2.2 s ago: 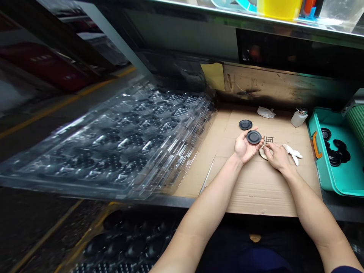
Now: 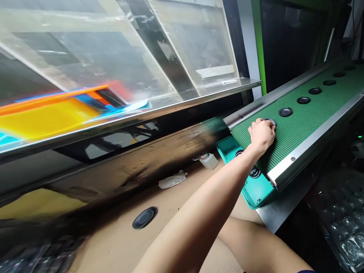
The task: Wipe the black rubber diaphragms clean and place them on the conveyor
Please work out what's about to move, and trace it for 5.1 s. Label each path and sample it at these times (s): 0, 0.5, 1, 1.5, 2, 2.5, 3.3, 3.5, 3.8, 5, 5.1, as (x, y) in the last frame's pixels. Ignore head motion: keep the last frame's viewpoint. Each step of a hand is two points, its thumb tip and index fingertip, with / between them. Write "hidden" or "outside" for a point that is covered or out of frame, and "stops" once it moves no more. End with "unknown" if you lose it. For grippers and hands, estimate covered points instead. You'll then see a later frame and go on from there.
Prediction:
black rubber diaphragm: (270, 124) (173, 202) (159, 226) (171, 220) (173, 221) (164, 223) (152, 229) (155, 228) (168, 226) (172, 232) (174, 232)
white half-round sponge: hidden hidden (108, 248) outside outside (85, 262) (81, 272) (83, 272) outside stops
left hand: (276, 124)/(274, 125) (174, 193)/(172, 192) (153, 217)/(160, 214) (163, 214)/(171, 209) (164, 213)/(171, 211) (153, 219)/(160, 212) (134, 228)/(158, 218) (130, 225)/(161, 219) (144, 217)/(174, 209) (161, 213)/(179, 227) (165, 213)/(180, 227)

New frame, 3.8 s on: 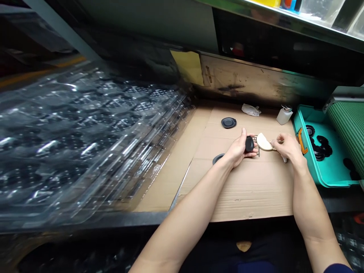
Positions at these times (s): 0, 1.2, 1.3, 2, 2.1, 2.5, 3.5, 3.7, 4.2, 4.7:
black rubber diaphragm: (249, 144) (250, 150) (251, 151) (252, 153) (253, 153) (253, 152) (250, 146) (245, 142) stops
white half-round sponge: (263, 142) (263, 142) (263, 142) (263, 142) (263, 142) (263, 142) (263, 142) (263, 142) (263, 142) (254, 140)
left hand: (245, 127)/(255, 136) (251, 133)/(255, 151) (253, 134)/(256, 151) (256, 137)/(256, 156) (256, 138)/(256, 156) (255, 137)/(257, 156) (247, 136)/(256, 145) (242, 136)/(252, 138) (241, 134)/(253, 136) (241, 133)/(252, 135)
right hand: (274, 139)/(277, 141) (256, 147)/(257, 152) (256, 146)/(256, 152) (257, 148)/(258, 153) (257, 147)/(258, 152) (257, 147)/(258, 152) (263, 141)/(261, 145) (272, 135)/(270, 137) (278, 139)/(277, 141) (263, 142)/(266, 136)

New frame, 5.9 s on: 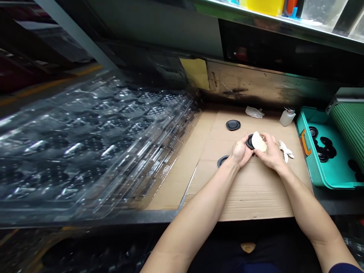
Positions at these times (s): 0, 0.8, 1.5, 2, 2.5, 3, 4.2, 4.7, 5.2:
black rubber diaphragm: (251, 142) (252, 142) (254, 142) (251, 139) (248, 137) (244, 138) (250, 138) stops
white half-round sponge: (258, 142) (260, 144) (262, 136) (272, 137) (266, 140) (260, 141) (262, 143) (260, 143) (263, 136)
left hand: (248, 134)/(255, 133) (249, 135)/(256, 134) (249, 137)/(260, 133) (242, 133)/(252, 132) (241, 133)/(251, 128) (238, 130)/(251, 128) (259, 141)/(246, 129) (261, 143)/(248, 129) (252, 133)/(251, 130)
right hand: (258, 148)/(262, 134) (256, 143)/(259, 137) (253, 140)/(259, 133) (267, 136)/(270, 134) (264, 139)/(266, 138) (262, 140)/(265, 139) (260, 142)/(263, 140) (261, 142)/(262, 140) (265, 137)/(269, 132)

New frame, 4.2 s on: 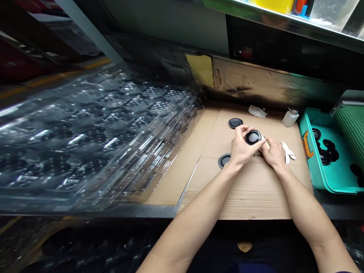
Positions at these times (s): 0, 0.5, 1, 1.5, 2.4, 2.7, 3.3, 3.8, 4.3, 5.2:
black rubber diaphragm: (253, 137) (254, 139) (251, 138) (257, 137) (231, 122) (232, 125) (238, 124) (237, 124) stops
black rubber diaphragm: hidden hidden hidden hidden hidden outside outside (363, 130) (336, 130) (248, 138)
white half-round sponge: (266, 143) (265, 142) (270, 135) (258, 142) (267, 140) (267, 140) (266, 140) hidden hidden (266, 140)
left hand: (262, 141)/(249, 128) (263, 143)/(251, 128) (255, 132)/(254, 130) (251, 132)/(260, 130) (235, 122)/(230, 115) (235, 125)/(229, 123) (241, 131)/(239, 118) outside (348, 132)/(337, 127) (241, 132)/(247, 132)
right hand: (262, 142)/(265, 140) (263, 142)/(265, 140) (267, 137)/(271, 132) (260, 140)/(264, 132) (268, 140)/(269, 138) (267, 141)/(268, 140) (266, 141)/(266, 141) unknown

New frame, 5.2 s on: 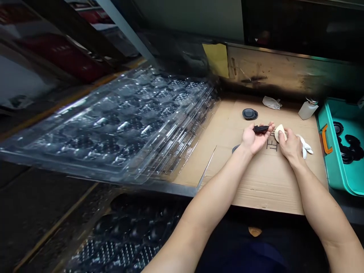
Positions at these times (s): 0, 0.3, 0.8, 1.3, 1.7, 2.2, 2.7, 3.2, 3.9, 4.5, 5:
black rubber diaphragm: (261, 130) (262, 130) (267, 131) (268, 138) (269, 136) (268, 139) (272, 136) (268, 131) (272, 136) (274, 144) (276, 148)
white half-round sponge: (279, 133) (280, 132) (268, 137) (272, 131) (276, 129) (273, 134) (277, 130) (278, 129) (280, 143) stops
small white cloth scrap: (305, 147) (305, 147) (305, 147) (305, 147) (305, 147) (305, 147) (305, 147) (305, 147) (294, 132) (277, 138) (278, 141)
left hand: (254, 123)/(260, 123) (255, 123)/(262, 123) (263, 121)/(272, 120) (267, 126)/(279, 125) (266, 126)/(275, 128) (268, 127)/(276, 129) (269, 125)/(278, 128) (262, 123)/(271, 124) (271, 125)/(280, 131) (273, 126)/(282, 144) (278, 127)/(281, 148)
right hand: (281, 132)/(284, 130) (281, 132)/(284, 129) (274, 131)/(276, 125) (273, 131)/(277, 125) (276, 131)/(279, 126) (274, 133)/(280, 126) (277, 131)/(278, 126) (278, 132)/(280, 126) (293, 132)/(291, 134) (281, 141)/(278, 143) (280, 142)/(278, 145)

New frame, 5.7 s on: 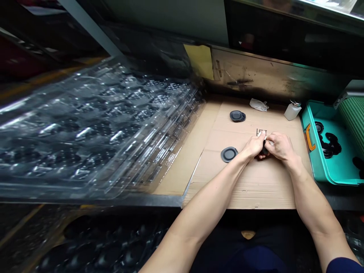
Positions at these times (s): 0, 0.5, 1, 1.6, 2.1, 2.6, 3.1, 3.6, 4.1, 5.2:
black rubber diaphragm: (264, 148) (265, 146) (255, 136) (251, 141) (218, 152) (238, 167) (246, 164) (267, 167) (262, 173) (223, 156)
left hand: (268, 129)/(269, 145) (263, 125)/(269, 143) (246, 124)/(264, 132) (256, 130)/(255, 127) (226, 146)/(227, 141) (241, 155)/(242, 151) (248, 153)/(250, 150) (271, 165)/(275, 165) (268, 181)/(268, 160) (232, 158)/(231, 146)
right hand: (268, 141)/(266, 144) (270, 140)/(268, 142) (281, 132)/(279, 133) (280, 133)/(279, 133) (280, 134)/(279, 134) (280, 134)/(279, 133) (280, 134)/(279, 133) (280, 134)/(279, 133) (280, 134)/(279, 134) (277, 136)/(276, 137)

